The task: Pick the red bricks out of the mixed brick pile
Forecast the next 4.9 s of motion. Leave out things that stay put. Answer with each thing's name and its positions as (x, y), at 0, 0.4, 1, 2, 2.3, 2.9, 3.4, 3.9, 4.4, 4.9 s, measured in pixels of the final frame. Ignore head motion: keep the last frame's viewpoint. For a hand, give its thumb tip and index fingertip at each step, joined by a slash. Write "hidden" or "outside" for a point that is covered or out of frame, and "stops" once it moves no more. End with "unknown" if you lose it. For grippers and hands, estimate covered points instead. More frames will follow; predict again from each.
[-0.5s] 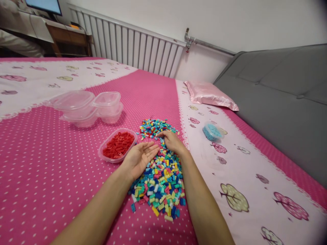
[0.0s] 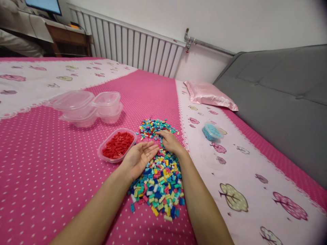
handful of red bricks: hidden hidden hidden hidden hidden hidden hidden hidden (157, 139) (145, 153)
right hand: (164, 139)/(155, 134) (164, 138)/(154, 133) (166, 144)/(156, 147) (168, 137)/(162, 133) (175, 134)/(170, 130) (170, 139)/(169, 137) (169, 140)/(170, 137) (167, 137)/(171, 137) (157, 138)/(160, 133) (161, 131)/(159, 129)

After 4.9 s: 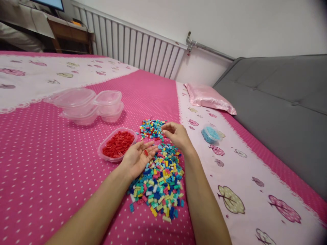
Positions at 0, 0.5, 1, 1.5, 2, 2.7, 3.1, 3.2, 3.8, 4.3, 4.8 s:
small red brick: hidden hidden (159, 139) (154, 135) (145, 149) hidden hidden hidden hidden hidden hidden
small red brick: hidden hidden hidden hidden hidden hidden hidden (161, 139) (161, 131) hidden hidden
right hand: (162, 132)/(160, 129) (158, 142)/(155, 139) (158, 139)/(158, 138) (155, 136)/(154, 135) (158, 135)/(155, 133) (161, 139)/(161, 137) (161, 140)/(160, 139) (162, 141)/(160, 140) (161, 134)/(160, 133) (159, 133)/(157, 131) (171, 138)/(166, 134)

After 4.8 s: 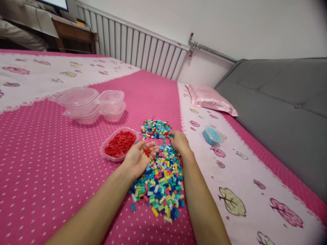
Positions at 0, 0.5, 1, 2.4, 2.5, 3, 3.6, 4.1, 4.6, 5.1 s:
small red brick: hidden hidden hidden hidden hidden (170, 136) (171, 133) (158, 135) hidden hidden
right hand: (172, 139)/(167, 134) (173, 138)/(170, 138) (169, 141)/(167, 140) (170, 129)/(166, 126) (174, 130)/(169, 127) (173, 138)/(170, 136) (171, 137)/(169, 135) (158, 138)/(157, 136) (169, 131)/(165, 130) (168, 138)/(167, 137)

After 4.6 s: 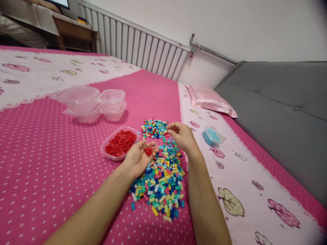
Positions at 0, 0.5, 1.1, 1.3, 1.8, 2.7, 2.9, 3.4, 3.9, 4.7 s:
small red brick: hidden (169, 136) (168, 135) (164, 132) (156, 134) hidden hidden hidden hidden hidden
right hand: (169, 131)/(166, 129) (168, 138)/(167, 137) (169, 136)/(167, 136) (165, 132)/(163, 131) (158, 134)/(155, 132) (168, 135)/(164, 133) (167, 137)/(163, 134) (165, 139)/(162, 136) (164, 139)/(162, 138) (155, 137)/(152, 136)

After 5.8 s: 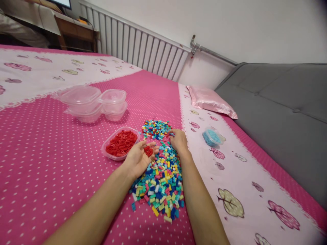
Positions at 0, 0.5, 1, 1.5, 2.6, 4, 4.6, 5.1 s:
right hand: (172, 136)/(169, 133) (169, 137)/(168, 137) (169, 130)/(168, 130) (164, 128)/(163, 129) (169, 134)/(168, 135) (164, 136)/(163, 133) (165, 139)/(162, 135) (167, 130)/(164, 125)

